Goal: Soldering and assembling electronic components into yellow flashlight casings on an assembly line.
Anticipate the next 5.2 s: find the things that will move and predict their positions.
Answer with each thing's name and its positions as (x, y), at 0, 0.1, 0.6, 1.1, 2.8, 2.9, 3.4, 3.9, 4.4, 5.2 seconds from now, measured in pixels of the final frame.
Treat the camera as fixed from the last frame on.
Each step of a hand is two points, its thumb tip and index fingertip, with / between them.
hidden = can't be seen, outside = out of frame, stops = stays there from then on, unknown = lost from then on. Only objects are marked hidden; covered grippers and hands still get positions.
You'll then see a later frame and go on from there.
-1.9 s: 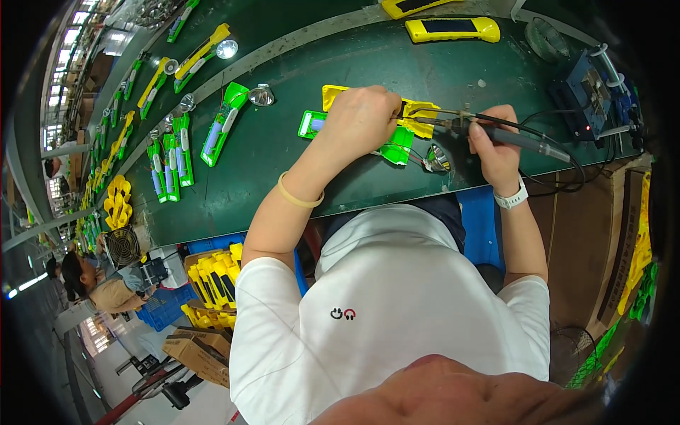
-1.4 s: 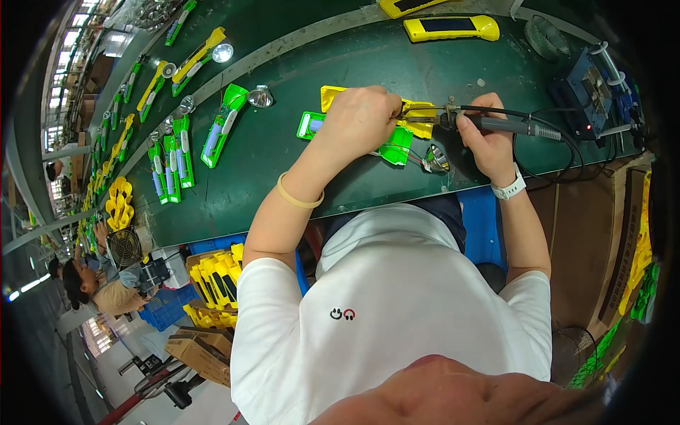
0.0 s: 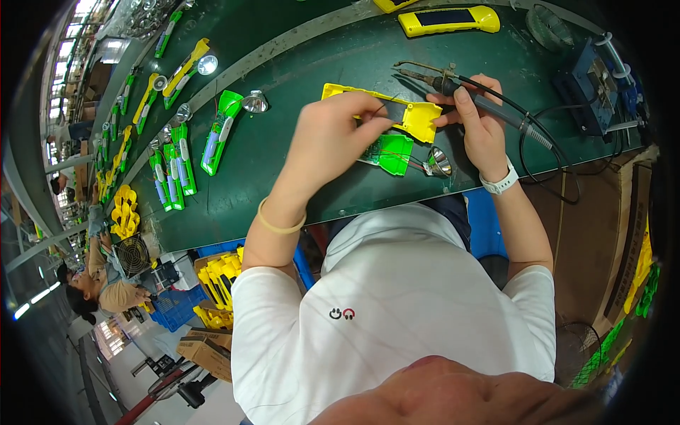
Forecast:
soldering iron with solder feed tube: (474, 98) (475, 94) (427, 110) (418, 112) (539, 117) (538, 114) (533, 105) (446, 82) (498, 143) (503, 146)
yellow casing half with solar panel: (385, 110) (383, 111) (371, 107) (367, 110) (265, 15) (250, 5) (189, 44) stops
green casing half with battery and reflector: (368, 148) (368, 148) (368, 148) (368, 148) (265, 29) (251, 18) (191, 57) stops
yellow casing half with solar panel: (448, 20) (448, 20) (448, 20) (448, 20) (474, 76) (474, 76) (454, 59) (348, 101) (347, 96) (347, 96)
green casing half with battery and reflector: (220, 132) (220, 132) (220, 132) (220, 132) (220, 132) (220, 132) (220, 132) (338, 147) (349, 142) (341, 140)
left hand: (381, 125)/(375, 117) (371, 129)/(365, 123) (335, 111)/(334, 105) (336, 107)/(330, 108) (263, 69)/(243, 47) (246, 47)/(225, 31) (216, 121)/(193, 101) (324, 162)/(314, 127) (341, 166)/(344, 138) (340, 156)/(340, 129)
right hand: (460, 92)/(464, 82) (459, 94)/(469, 82) (406, 112)/(419, 102) (395, 115)/(409, 105) (523, 102)/(527, 93) (526, 105)/(532, 95) (530, 107)/(534, 96) (441, 77)/(436, 63) (488, 131)/(490, 121) (501, 140)/(499, 129)

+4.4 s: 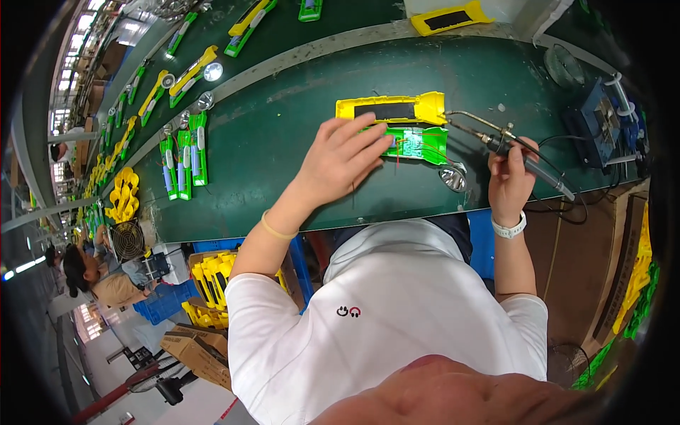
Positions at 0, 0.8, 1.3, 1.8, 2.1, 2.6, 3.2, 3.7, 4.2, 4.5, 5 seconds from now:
soldering iron with solder feed tube: (521, 159) (524, 163) (494, 164) (484, 170) (490, 169) (500, 171) (491, 170) (488, 171) (488, 169) (487, 176) (475, 178)
left hand: (378, 166)/(389, 138) (378, 156)/(386, 129) (391, 160)/(393, 153) (389, 151)/(389, 146) (389, 150)/(388, 145) (362, 155)/(353, 141) (384, 156)/(396, 148) (388, 154)/(398, 148) (388, 152)/(395, 147) (387, 143)/(384, 140) (385, 136)/(383, 132)
right hand: (514, 148)/(515, 140) (524, 157)/(522, 148) (488, 158)/(493, 152) (462, 165)/(475, 157) (473, 163)/(485, 154) (489, 166)/(499, 157) (478, 163)/(489, 157) (473, 164)/(485, 157) (475, 163)/(486, 156) (477, 171)/(485, 166) (461, 171)/(474, 170)

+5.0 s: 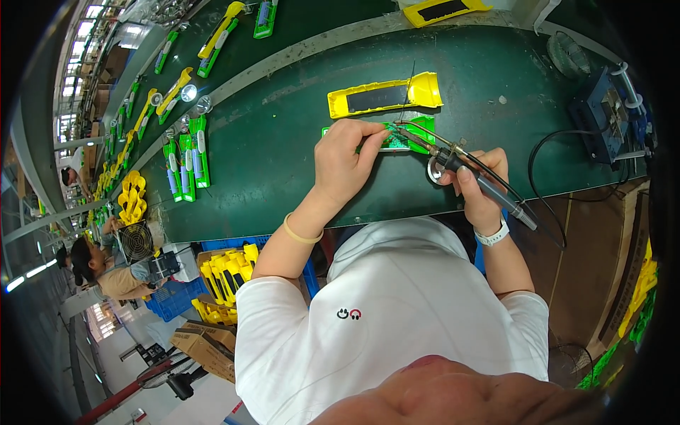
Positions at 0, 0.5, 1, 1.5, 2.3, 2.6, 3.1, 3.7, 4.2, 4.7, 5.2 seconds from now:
soldering iron with solder feed tube: (473, 176) (469, 176) (468, 176) (470, 177) (468, 180) (487, 146) (417, 124) (544, 115) (499, 152) (489, 165) (488, 162)
left hand: (379, 134)/(376, 131) (376, 134)/(373, 130) (379, 132)/(375, 131) (378, 134)/(376, 133) (379, 135)/(375, 132) (379, 135)/(372, 131) (383, 137)/(378, 130) (384, 141)/(383, 137) (387, 148)/(389, 141) stops
right hand: (458, 169)/(472, 168) (455, 169)/(470, 166) (453, 168)/(468, 165) (456, 170)/(469, 166) (451, 173)/(467, 169) (469, 150)/(480, 131) (399, 139)/(404, 108) (530, 103)/(540, 94) (485, 149)/(497, 137) (466, 163)/(479, 153) (467, 163)/(480, 151)

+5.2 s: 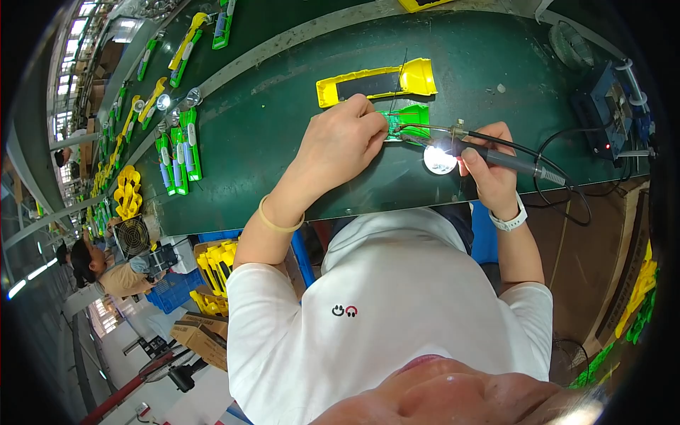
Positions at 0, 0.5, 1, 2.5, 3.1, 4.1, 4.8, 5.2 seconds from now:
soldering iron with solder feed tube: (484, 154) (500, 161) (485, 157) (534, 83) (446, 44) (497, 126) (467, 103) (462, 101)
yellow casing half with solar panel: (375, 84) (375, 84) (375, 84) (385, 83) (362, 76) (352, 100) stops
left hand: (377, 136)/(377, 131) (379, 136)/(377, 131) (380, 134)/(377, 132) (406, 107)/(403, 102) (392, 105)/(391, 93) (362, 113)/(361, 101) (361, 114)/(361, 109) (362, 116)/(362, 110)
right hand: (462, 154)/(476, 141) (484, 155)/(494, 143) (462, 153)/(474, 145) (521, 65)/(515, 61) (430, 38)/(444, 36) (485, 113)/(491, 109) (440, 104)/(456, 95) (437, 102)/(452, 96)

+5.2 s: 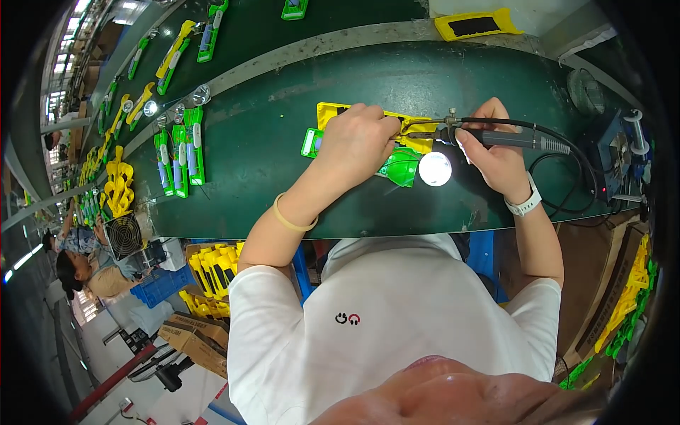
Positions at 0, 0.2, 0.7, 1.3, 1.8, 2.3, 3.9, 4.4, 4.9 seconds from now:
soldering iron with solder feed tube: (484, 137) (499, 137) (486, 122) (494, 143) (489, 146) (510, 178) (490, 153) (468, 156) (440, 153)
yellow casing half with solar panel: (377, 124) (376, 125) (389, 127) (399, 136) (393, 140) (393, 141) (394, 143) (391, 141) (381, 134)
left hand: (389, 141)/(389, 134) (391, 139)/(391, 134) (406, 146)/(407, 141) (410, 152)/(408, 146) (403, 162)/(402, 145) (402, 159)/(405, 154) (390, 166)/(391, 155) (348, 139)/(349, 135) (344, 136)/(348, 135)
right hand: (461, 135)/(475, 131) (481, 129)/(491, 127) (475, 125)/(477, 118) (477, 137)/(481, 126) (477, 139)/(481, 129) (495, 173)/(506, 165) (476, 147)/(482, 137) (448, 151)/(463, 144) (418, 150)/(435, 144)

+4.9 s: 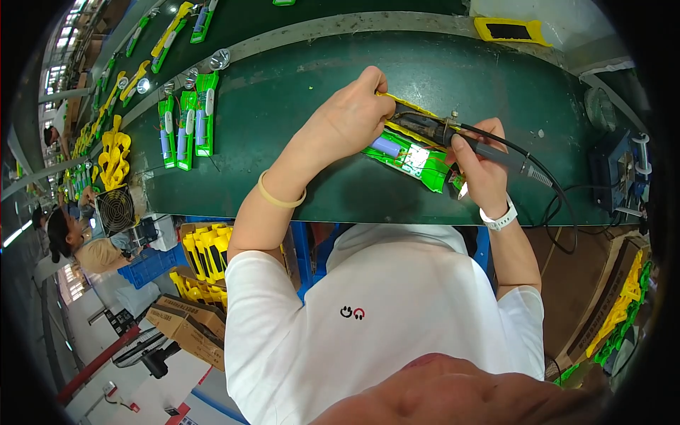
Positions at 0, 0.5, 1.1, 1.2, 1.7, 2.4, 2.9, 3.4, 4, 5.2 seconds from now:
soldering iron with solder feed tube: (474, 146) (470, 145) (510, 156) (515, 154) (544, 111) (560, 118) (540, 119) (534, 127) (516, 120) (529, 186)
yellow casing half with solar panel: (414, 120) (423, 122) (435, 134) (437, 134) (437, 132) (439, 137) (428, 161) outside stops
green casing half with battery and reflector: (397, 153) (397, 153) (397, 153) (397, 153) (397, 153) (397, 153) (399, 169) outside stops
yellow casing half with solar panel: (510, 31) (510, 31) (510, 31) (510, 31) (510, 31) (483, 86) (479, 80) (473, 78) (438, 89) (433, 103)
green casing half with battery and reflector: hidden hidden hidden hidden hidden hidden hidden outside (410, 132) (433, 142)
left hand: (378, 117)/(383, 116) (381, 114)/(380, 113) (381, 114)/(381, 110) (381, 113)/(382, 110) (381, 114)/(382, 111) (387, 108)/(387, 101) (377, 167)/(383, 137) outside (380, 140)/(384, 103) (429, 151)/(439, 147)
right hand: (454, 140)/(469, 137) (447, 138)/(464, 137) (489, 146)/(501, 141) (495, 146)/(507, 140) (544, 110)/(540, 98) (570, 134)/(558, 98) (553, 126)/(541, 100) (545, 133)/(535, 109) (523, 113)/(506, 95) (522, 178)/(529, 174)

